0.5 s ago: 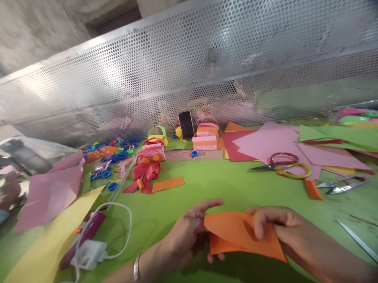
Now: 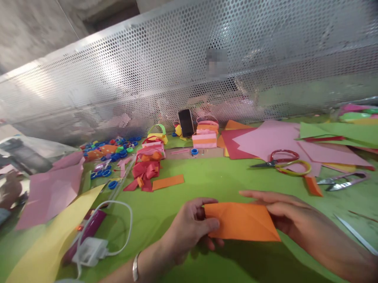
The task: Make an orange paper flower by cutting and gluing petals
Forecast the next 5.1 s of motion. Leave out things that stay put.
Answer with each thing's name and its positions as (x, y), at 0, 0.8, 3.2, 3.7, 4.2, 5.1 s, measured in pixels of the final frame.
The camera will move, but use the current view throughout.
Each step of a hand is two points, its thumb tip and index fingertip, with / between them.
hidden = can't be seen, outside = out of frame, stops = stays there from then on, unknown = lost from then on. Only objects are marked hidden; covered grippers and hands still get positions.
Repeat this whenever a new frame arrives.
orange folded paper sheet: (241, 222) (240, 239) (264, 241) (229, 236) (237, 237) (241, 239)
left hand: (227, 222)/(217, 205) (232, 253)/(230, 233) (229, 245)/(218, 255) (212, 222)/(214, 228) (233, 221)/(227, 207) (227, 220)/(228, 212)
right hand: (262, 201)/(245, 198) (244, 216)/(236, 210) (250, 213)/(272, 228) unknown

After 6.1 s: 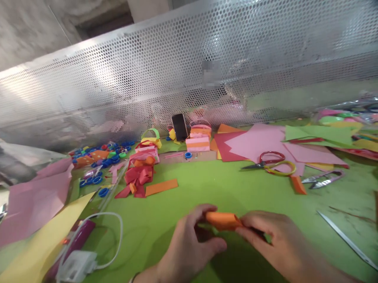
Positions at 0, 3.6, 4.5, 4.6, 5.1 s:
orange folded paper sheet: (223, 221) (234, 235) (229, 246) (231, 245) (232, 231)
left hand: (229, 245)/(219, 214) (208, 211)/(208, 227) (226, 244)/(225, 234) (233, 250)/(225, 223) (224, 243)/(226, 240)
right hand: (234, 226)/(241, 242) (236, 226)/(258, 241) (234, 239)/(241, 253) (235, 235)/(246, 255) (235, 235)/(240, 245)

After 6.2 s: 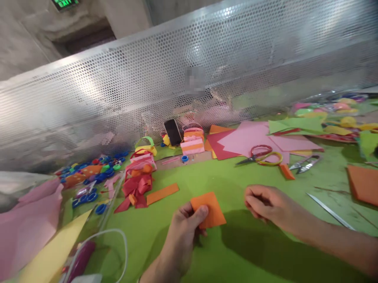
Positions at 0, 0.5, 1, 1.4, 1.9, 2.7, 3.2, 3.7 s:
orange folded paper sheet: (209, 211) (201, 203) (201, 207) (207, 216) (212, 210) (194, 208) (198, 211) (198, 211)
scissors with red and yellow handles: (260, 156) (260, 156) (253, 172) (245, 189) (233, 200) (230, 213) (227, 219) hidden
left hand: (211, 206)/(210, 208) (208, 203)/(207, 203) (204, 200)/(203, 199) (212, 210)/(211, 210) (221, 222)/(211, 207) (201, 204)/(202, 200) (206, 207)/(206, 204) (206, 208)/(206, 204)
right hand: (242, 198)/(252, 210) (246, 210)/(266, 222) unknown

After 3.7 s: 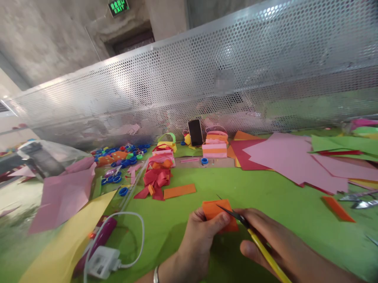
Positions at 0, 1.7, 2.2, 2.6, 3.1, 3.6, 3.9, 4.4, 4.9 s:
orange folded paper sheet: (220, 215) (224, 218) (224, 220) (229, 228) (227, 227) (228, 229) (227, 229) (231, 228) (235, 230)
scissors with red and yellow handles: hidden (265, 235) (267, 235) (266, 237) (265, 240) (265, 239) (265, 239) (279, 219) (291, 202)
left hand: (231, 215)/(228, 210) (229, 206)/(229, 209) (231, 208)/(231, 212) (239, 218)/(239, 221) (239, 217)/(237, 219) (239, 221)/(238, 220) (240, 220)/(237, 221) (240, 219)/(236, 223) (233, 232)/(223, 195)

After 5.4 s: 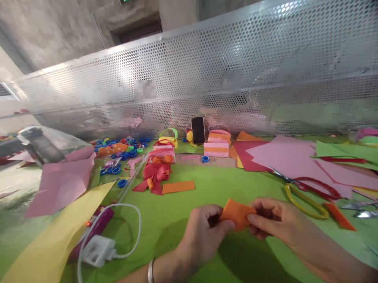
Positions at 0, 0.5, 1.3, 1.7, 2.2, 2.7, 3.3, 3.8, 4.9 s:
orange folded paper sheet: (237, 215) (238, 216) (242, 214) (242, 210) (233, 210) (233, 217) (231, 237) (241, 186) (207, 198)
left hand: (237, 226)/(233, 227) (227, 198)/(235, 219) (246, 227)/(233, 210) (240, 215)/(231, 207) (224, 199)/(222, 194) (232, 211)/(227, 199) (229, 216)/(230, 221) (221, 213)/(213, 190) (224, 207)/(217, 208)
right hand: (244, 215)/(247, 220) (243, 216)/(249, 222) (244, 219)/(234, 195) (245, 226)/(237, 187) (245, 231)/(233, 196) (236, 228)/(237, 236) (244, 223)/(246, 226) (255, 185)/(258, 195) (313, 188)/(299, 175)

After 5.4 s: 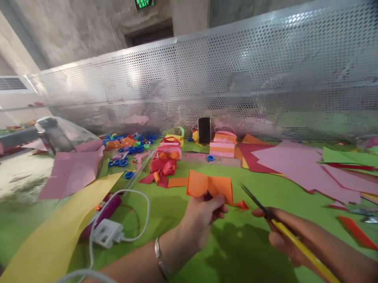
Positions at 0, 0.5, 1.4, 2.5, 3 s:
scissors with red and yellow handles: (281, 226) (257, 228) (266, 232) (264, 235) (265, 237)
left hand: (229, 196)/(222, 197) (230, 195)/(226, 194) (231, 199)/(230, 196) (236, 203)/(232, 200) (236, 203)/(232, 202)
right hand: (262, 234)/(257, 220) (242, 239)/(238, 223) (254, 245)/(241, 224) (250, 243)/(259, 253) (250, 244)/(265, 262)

